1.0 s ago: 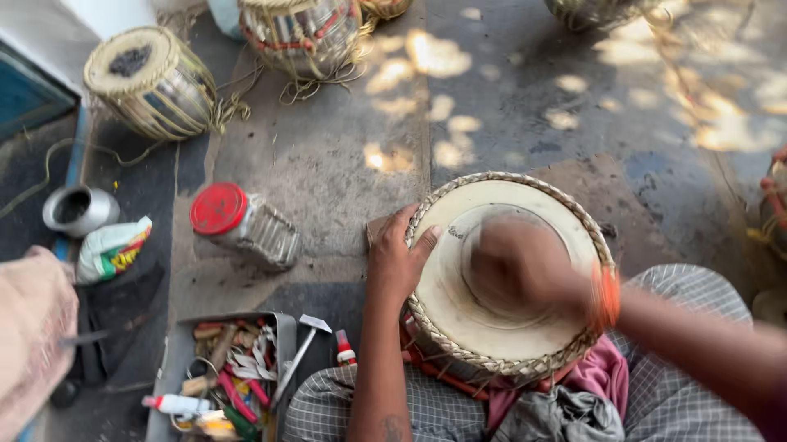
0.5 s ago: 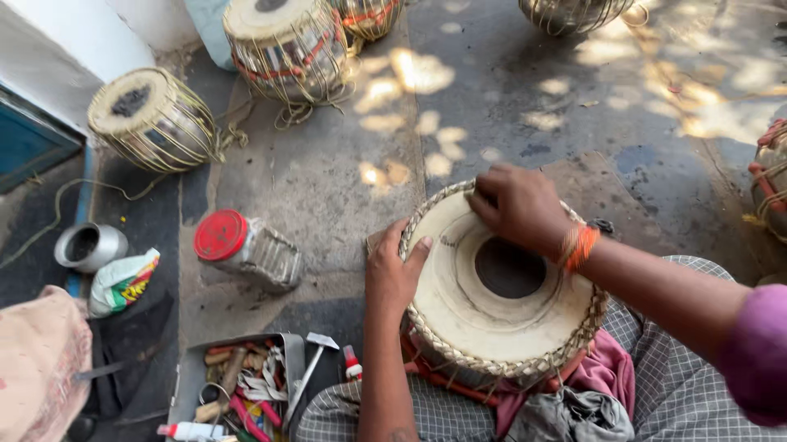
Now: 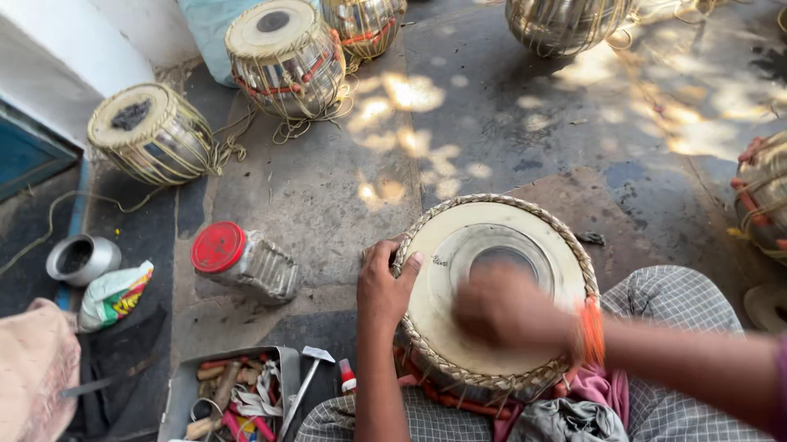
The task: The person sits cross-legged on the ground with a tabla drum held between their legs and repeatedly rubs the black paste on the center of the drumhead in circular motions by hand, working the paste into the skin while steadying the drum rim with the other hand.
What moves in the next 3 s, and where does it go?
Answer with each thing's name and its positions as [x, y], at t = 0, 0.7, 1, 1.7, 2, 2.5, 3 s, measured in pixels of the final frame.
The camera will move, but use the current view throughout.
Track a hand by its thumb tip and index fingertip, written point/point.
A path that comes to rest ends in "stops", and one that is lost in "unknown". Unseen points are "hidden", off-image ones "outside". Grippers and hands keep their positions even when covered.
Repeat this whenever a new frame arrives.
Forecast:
small dark rubbing stone: [480, 209] [478, 207] [452, 251] hidden hidden hidden [497, 218]
left hand: [422, 254]/[398, 244] [432, 253]/[410, 226] [425, 249]/[409, 231] [413, 246]/[408, 233] [408, 248]/[401, 240] [423, 248]/[405, 223] [428, 253]/[406, 231]
right hand: [471, 291]/[474, 282] [467, 236]/[480, 232] [451, 274]/[462, 265] [444, 298]/[451, 293] [460, 300]/[456, 294] [480, 289]/[490, 281] [491, 260]/[487, 233]

